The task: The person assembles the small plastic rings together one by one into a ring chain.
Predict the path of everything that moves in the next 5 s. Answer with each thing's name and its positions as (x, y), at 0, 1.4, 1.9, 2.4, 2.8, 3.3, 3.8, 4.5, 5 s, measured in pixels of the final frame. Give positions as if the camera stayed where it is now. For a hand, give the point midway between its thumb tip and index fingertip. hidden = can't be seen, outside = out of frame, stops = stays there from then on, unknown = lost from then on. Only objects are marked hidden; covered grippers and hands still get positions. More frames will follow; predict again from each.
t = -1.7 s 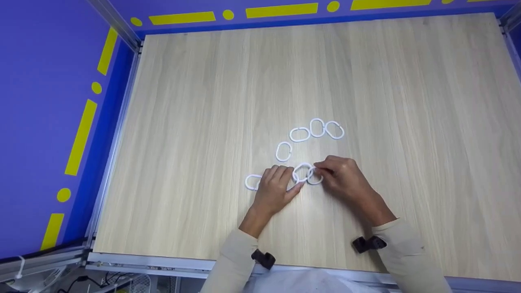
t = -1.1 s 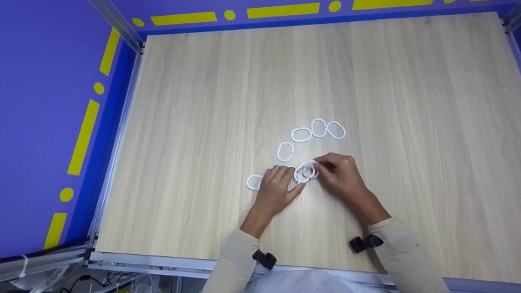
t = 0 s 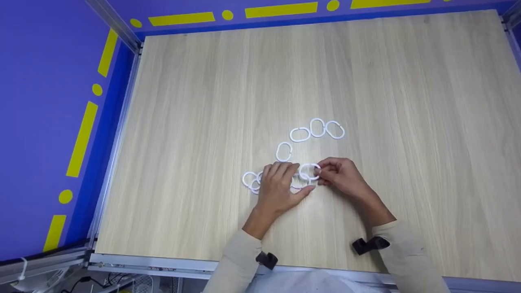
white plastic ring: (284, 151) (284, 151) (284, 151) (284, 151) (284, 151) (284, 151) (284, 151) (304, 149) (319, 156)
right hand: (319, 174) (314, 178) (314, 179) (314, 180) (313, 180) (315, 171) (305, 156) (311, 158) (323, 162)

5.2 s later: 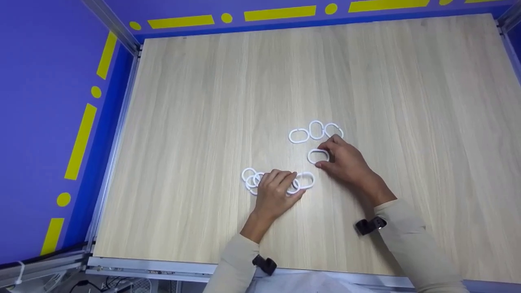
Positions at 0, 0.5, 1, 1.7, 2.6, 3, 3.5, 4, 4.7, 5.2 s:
white plastic ring: (318, 157) (311, 159) (304, 165) (306, 173) (320, 173) stops
left hand: (303, 184) (304, 184) (303, 183) (303, 183) (301, 182) (276, 174) (253, 168) (311, 176) (317, 177) (318, 178)
right hand: (320, 160) (317, 159) (310, 164) (309, 170) (325, 171) stops

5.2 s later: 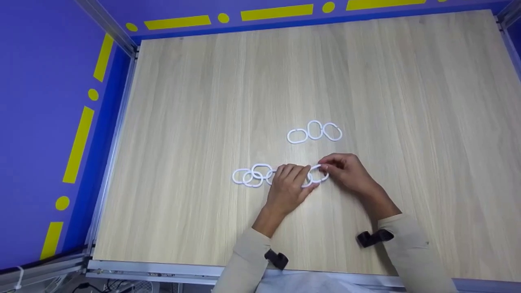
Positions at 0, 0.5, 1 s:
right hand: (322, 168) (326, 163) (340, 143)

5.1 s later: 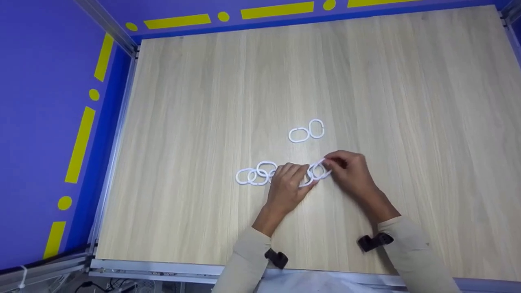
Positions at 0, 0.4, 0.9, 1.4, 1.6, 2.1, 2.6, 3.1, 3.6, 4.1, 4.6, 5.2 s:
white plastic ring: (321, 168) (333, 164) stops
white plastic ring: (317, 129) (317, 129) (317, 129) (317, 129) (317, 129) (317, 129) (316, 129) (327, 133) (354, 130) (351, 141) (332, 152) (333, 163)
left hand: (316, 176) (315, 175) (323, 171) (330, 171) stops
right hand: (326, 163) (342, 163) (341, 165) (341, 167) (341, 167) (340, 148) (322, 129) (331, 127) (364, 133) (356, 140) (337, 150) (335, 159)

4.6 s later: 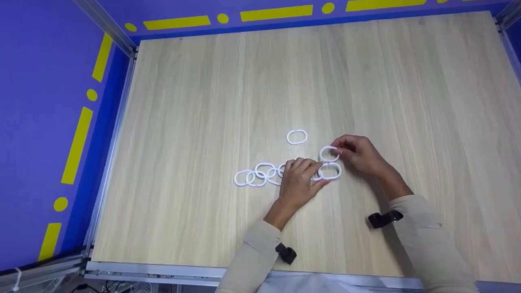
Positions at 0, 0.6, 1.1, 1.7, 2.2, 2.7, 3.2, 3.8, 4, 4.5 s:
white plastic ring: (330, 154) (331, 165) (342, 166) (342, 167) (343, 169) (339, 170) (333, 172) stops
white plastic ring: (297, 137) (297, 137) (297, 137) (297, 137) (297, 137) (297, 137) (297, 137) (333, 140) (344, 143) (349, 144)
right hand: (335, 153) (333, 161) (345, 163) (346, 164) (346, 166) (343, 163) (322, 140) (339, 152) (350, 153) (354, 149)

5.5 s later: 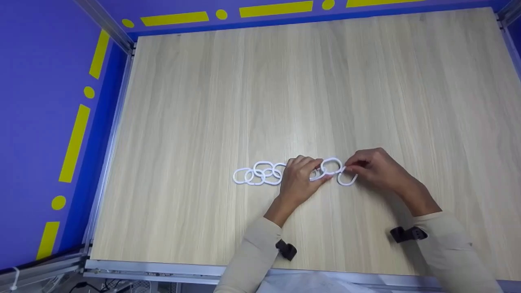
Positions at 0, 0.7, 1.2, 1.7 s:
white plastic ring chain: (287, 173) (288, 173) (310, 159) (302, 146)
white plastic ring: hidden hidden (329, 157) (336, 143)
white plastic ring: (331, 166) (332, 168) (348, 153) (354, 139)
white plastic ring: (348, 176) (340, 169) (366, 150) (372, 136)
left hand: (330, 172) (331, 173) (311, 165) (250, 151)
right hand: (347, 173) (343, 164) (374, 148) (380, 135)

